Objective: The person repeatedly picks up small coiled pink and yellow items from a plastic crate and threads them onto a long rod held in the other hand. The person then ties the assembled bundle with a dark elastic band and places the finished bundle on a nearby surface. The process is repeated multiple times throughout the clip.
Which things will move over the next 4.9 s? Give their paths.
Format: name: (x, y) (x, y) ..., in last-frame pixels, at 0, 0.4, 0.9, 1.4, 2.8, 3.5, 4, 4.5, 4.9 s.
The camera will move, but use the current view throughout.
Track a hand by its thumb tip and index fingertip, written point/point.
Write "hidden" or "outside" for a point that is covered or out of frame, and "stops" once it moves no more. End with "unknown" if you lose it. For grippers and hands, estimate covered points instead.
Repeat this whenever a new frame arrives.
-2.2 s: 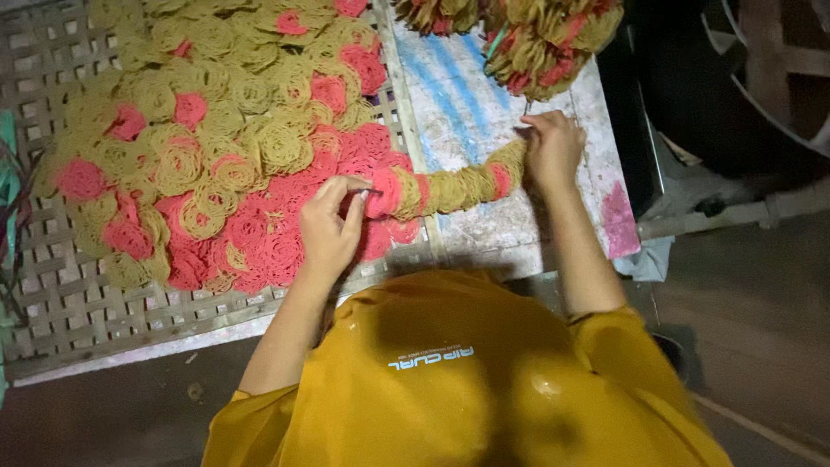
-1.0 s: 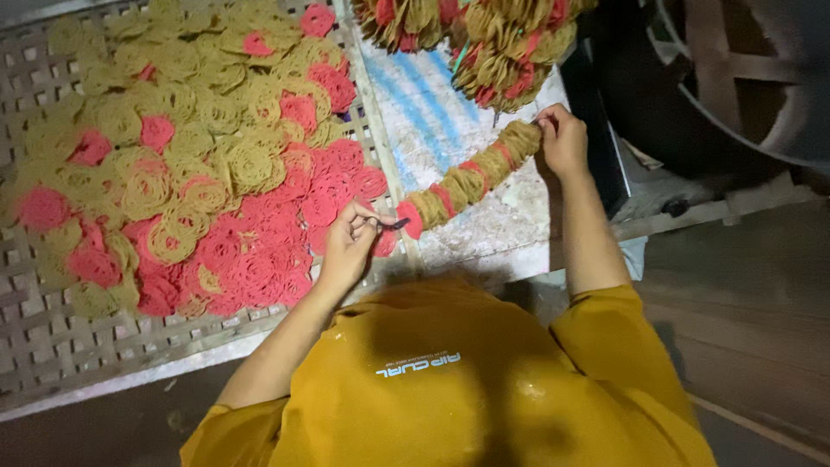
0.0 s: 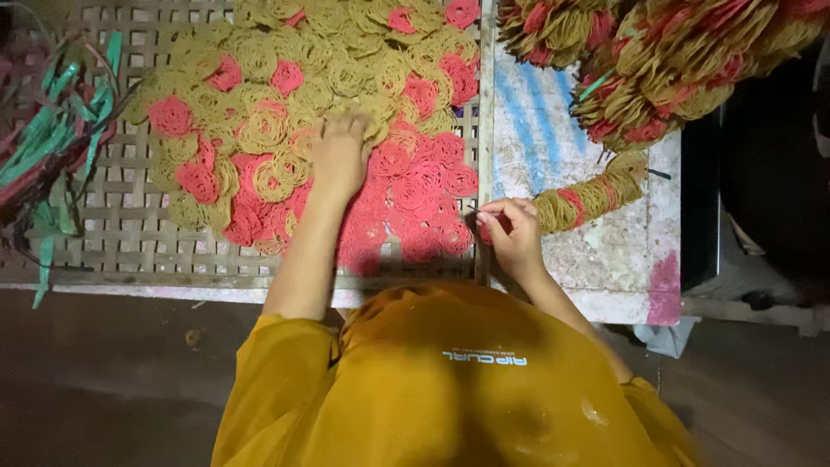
yellow coil: (355, 122) (429, 188) (462, 204) (498, 220) hidden hidden hidden hidden hidden
yellow coil: hidden hidden hidden (351, 140) (464, 199) (484, 220) hidden hidden hidden
yellow coil: hidden hidden hidden hidden (360, 140) (360, 140) (404, 138) (467, 189) (479, 205)
left hand: (367, 146)/(365, 116) (428, 188)/(438, 176) (455, 220)/(468, 190) (475, 226)/(492, 198) (453, 201)/(467, 187) (430, 172)/(441, 145) (389, 140)/(398, 127) (451, 202)/(462, 185) (465, 208)/(472, 197)
right hand: (482, 215)/(483, 215) (465, 213)/(469, 213) (465, 208)/(472, 209) (509, 216)/(513, 195) (470, 205)/(475, 207) (490, 210)/(487, 207) (474, 211)/(476, 206) (470, 202)/(471, 204) (485, 208)/(485, 196)

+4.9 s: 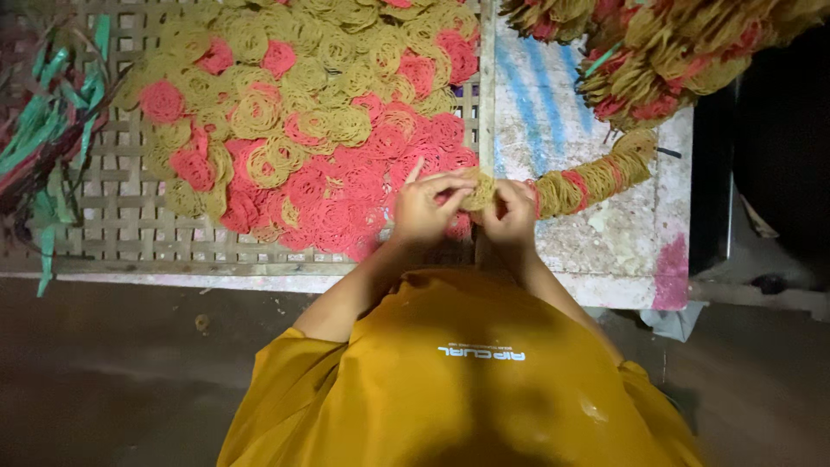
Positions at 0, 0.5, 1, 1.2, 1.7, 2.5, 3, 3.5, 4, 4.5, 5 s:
yellow coil: (348, 126) (348, 126) (413, 143) (448, 168) (462, 175) (482, 197) (481, 204) hidden hidden hidden hidden
yellow coil: hidden hidden (357, 123) (357, 123) (357, 123) (357, 123) (397, 132) (438, 141) (458, 173) (464, 178) (479, 190)
left hand: (464, 192)/(471, 181) (385, 152)/(394, 110) (398, 145)/(407, 128) (432, 169)/(447, 156) (450, 182)/(463, 165) (465, 198)/(473, 189) (375, 87)/(357, 52) (425, 147)/(433, 128) (446, 183)/(454, 164) (451, 194)/(454, 173) (463, 189)/(470, 184)
right hand: (484, 192)/(484, 180) (487, 195)/(483, 191) (477, 193)/(478, 191) (469, 191)/(472, 191) (466, 189)/(472, 191) (497, 194)/(501, 178) (492, 194)/(490, 196) (476, 189)/(479, 189) (471, 185)/(474, 186) (469, 185)/(476, 189) (495, 184)/(492, 181)

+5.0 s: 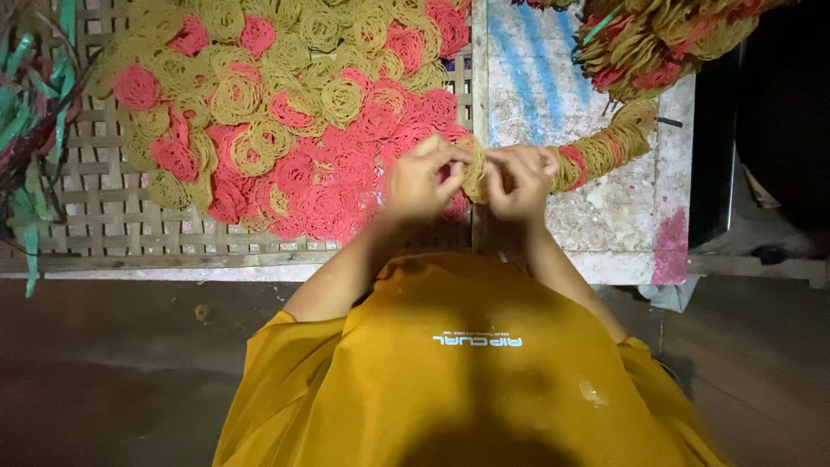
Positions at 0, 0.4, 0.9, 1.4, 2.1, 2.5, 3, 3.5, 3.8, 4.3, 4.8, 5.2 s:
yellow coil: (473, 170) (480, 186) (473, 184) hidden hidden hidden hidden hidden hidden hidden hidden hidden
yellow coil: (340, 101) (340, 101) (332, 96) (446, 147) (467, 175) (469, 178) hidden hidden hidden hidden hidden hidden
yellow coil: hidden hidden hidden (333, 103) (333, 103) (363, 111) (399, 121) (458, 148) (460, 164) (463, 179) hidden hidden
yellow coil: hidden hidden hidden hidden hidden hidden (309, 102) (309, 102) (309, 102) (309, 102) (314, 110) (379, 110)
left hand: (457, 170)/(464, 164) (478, 172)/(480, 157) (347, 99)/(339, 74) (435, 155)/(448, 134) (459, 161)/(464, 157) (402, 108)/(406, 81) (393, 115)/(398, 100) (449, 162)/(456, 140) (452, 161)/(460, 152) (412, 132)/(426, 108) (324, 117)/(321, 101) (368, 115)/(375, 97)
right hand: (490, 163)/(487, 160) (485, 173)/(485, 169) (477, 169)/(476, 172) (463, 163)/(466, 165) (481, 165)/(482, 161) (480, 168)/(479, 169) (465, 171)/(468, 172) (461, 163)/(466, 166) (466, 164)/(470, 162) (472, 165)/(472, 166) (462, 170)/(460, 167) (458, 171)/(460, 170)

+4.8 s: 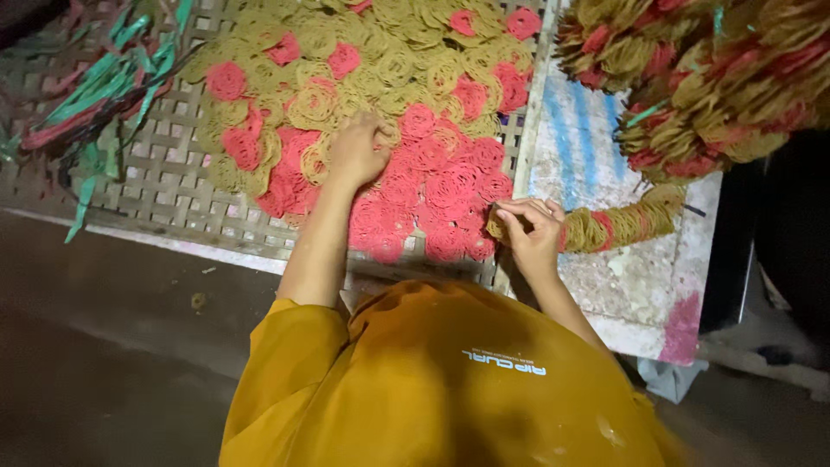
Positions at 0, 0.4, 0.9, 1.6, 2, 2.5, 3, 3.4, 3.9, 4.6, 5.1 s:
yellow coil: (379, 132) (436, 144) (492, 191) (506, 220) (505, 220) hidden hidden hidden hidden hidden hidden
pink coil: hidden hidden hidden hidden (421, 153) (487, 188) (500, 191) (511, 217) (496, 229) (495, 223) hidden
pink coil: hidden hidden hidden hidden hidden (422, 118) (422, 118) (422, 118) (420, 116) (490, 184) (505, 194)
left hand: (383, 140)/(385, 126) (424, 147)/(433, 133) (481, 199)/(495, 178) (504, 206)/(510, 206) (427, 163)/(443, 136) (470, 184)/(481, 170) (483, 208)/(498, 189) (507, 206)/(510, 202) (420, 125)/(435, 99) (478, 185)/(480, 168) (482, 200)/(494, 193)
right hand: (501, 213)/(499, 210) (498, 213)/(499, 212) (496, 208)/(500, 211) (513, 214)/(518, 208) (514, 216)/(512, 215) (496, 205)/(499, 206) (501, 206)/(504, 206) (532, 213)/(532, 202) (504, 220)/(502, 215) (501, 198)/(503, 198) (499, 204)/(505, 206)

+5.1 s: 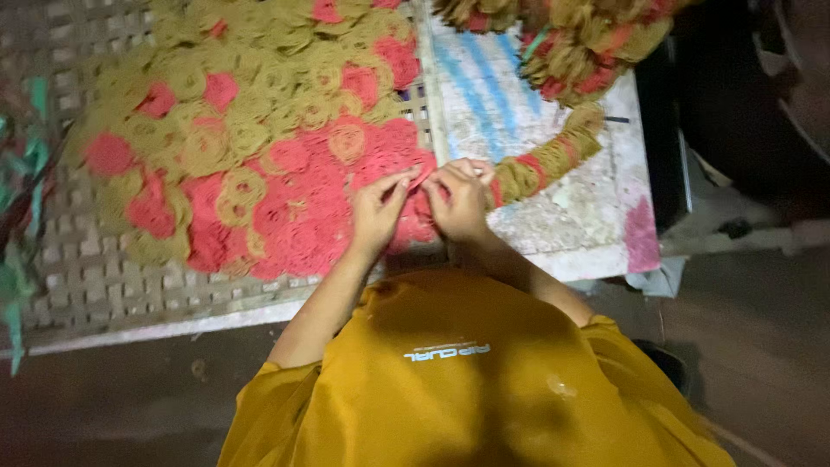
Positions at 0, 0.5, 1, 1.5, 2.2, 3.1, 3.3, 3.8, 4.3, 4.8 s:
string of threaded yellow and pink coils: (525, 173) (516, 179) (516, 179) (455, 146) (348, 169) (378, 159) (380, 160) (368, 165) (366, 166) (459, 159)
pink coil: (421, 173) (431, 196) (429, 193) (335, 156) (240, 186) hidden hidden hidden hidden hidden
left hand: (407, 184)/(416, 173) (413, 190)/(405, 174) (413, 178)/(416, 175) (284, 142)/(281, 140) (196, 156)/(193, 148) (153, 210)/(151, 200) (168, 209)/(166, 198) (217, 172)/(226, 164) (217, 162)/(215, 156) (319, 123)/(327, 125)
right hand: (423, 182)/(430, 183) (615, 106)/(610, 94) (604, 111)/(605, 108) (641, 104)/(640, 103) (475, 124)/(477, 128) (481, 85)/(483, 89) (483, 84)/(485, 89) (485, 87)/(486, 92) (485, 90)/(487, 95) (639, 109)/(636, 117)

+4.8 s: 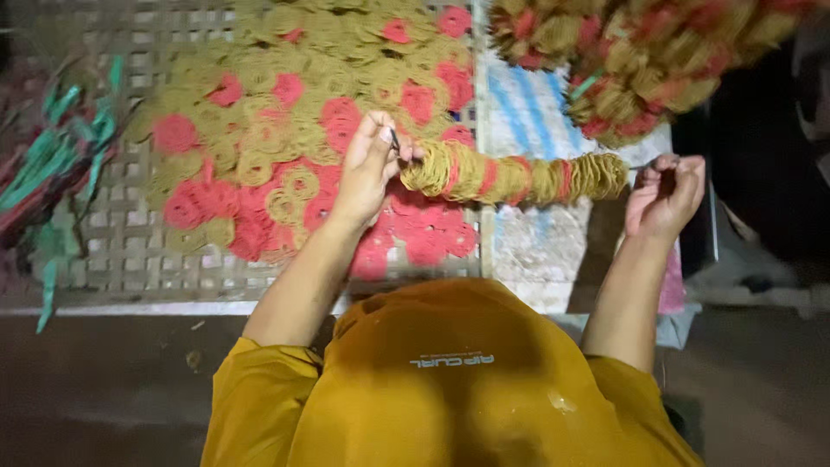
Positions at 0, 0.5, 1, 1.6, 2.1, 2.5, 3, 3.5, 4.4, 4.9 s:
string of threaded yellow and pink coils: (512, 179) (550, 196) (548, 195) (549, 195) (548, 197) (557, 196) (559, 198) (548, 196) (551, 197) (554, 199)
yellow coil: hidden (301, 183) (301, 183) (301, 183) (301, 183) (301, 183) (265, 177) (441, 164) (468, 186) (475, 196)
left hand: (389, 128)/(395, 131) (436, 160)/(440, 165) (427, 177)/(432, 181) (420, 182)/(428, 185) (424, 182)/(430, 184) (468, 186)/(468, 182) (305, 186)/(284, 173) (438, 172)/(429, 167) (454, 181)/(462, 173) (399, 177)/(403, 150)
right hand: (687, 155)/(683, 162) (682, 162)/(679, 166) (541, 206)/(529, 193) (502, 223)/(490, 207) (507, 227)/(486, 206) (480, 196)/(478, 184) (489, 171)/(497, 166) (457, 184)/(462, 183) (468, 184)/(473, 180) (481, 186)/(484, 182)

